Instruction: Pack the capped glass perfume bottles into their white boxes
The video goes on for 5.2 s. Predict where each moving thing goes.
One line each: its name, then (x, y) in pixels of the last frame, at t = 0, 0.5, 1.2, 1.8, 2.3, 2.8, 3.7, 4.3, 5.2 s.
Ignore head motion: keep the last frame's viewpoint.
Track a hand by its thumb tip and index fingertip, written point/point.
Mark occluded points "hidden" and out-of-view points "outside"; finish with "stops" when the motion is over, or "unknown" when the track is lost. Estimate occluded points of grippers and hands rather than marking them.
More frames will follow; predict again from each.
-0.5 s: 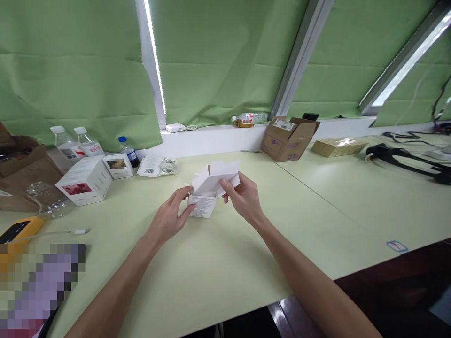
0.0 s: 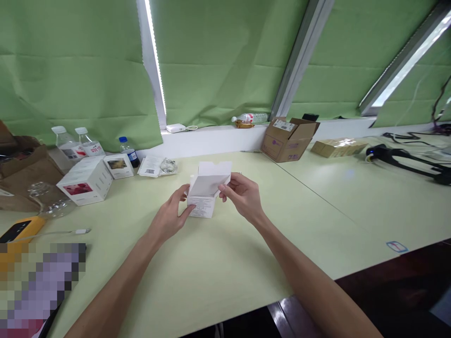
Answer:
white folded cardboard insert: (211, 178) (210, 178) (212, 180) (208, 182) (206, 183) (205, 183) (204, 186) (204, 188) (203, 190)
right hand: (222, 188)/(219, 180) (221, 185)/(221, 176) (218, 187)/(219, 179) (221, 187)/(218, 177) (217, 187)/(216, 183) (218, 188)/(214, 179) (216, 189)/(213, 181) (219, 188)/(216, 192) (217, 190)/(214, 190)

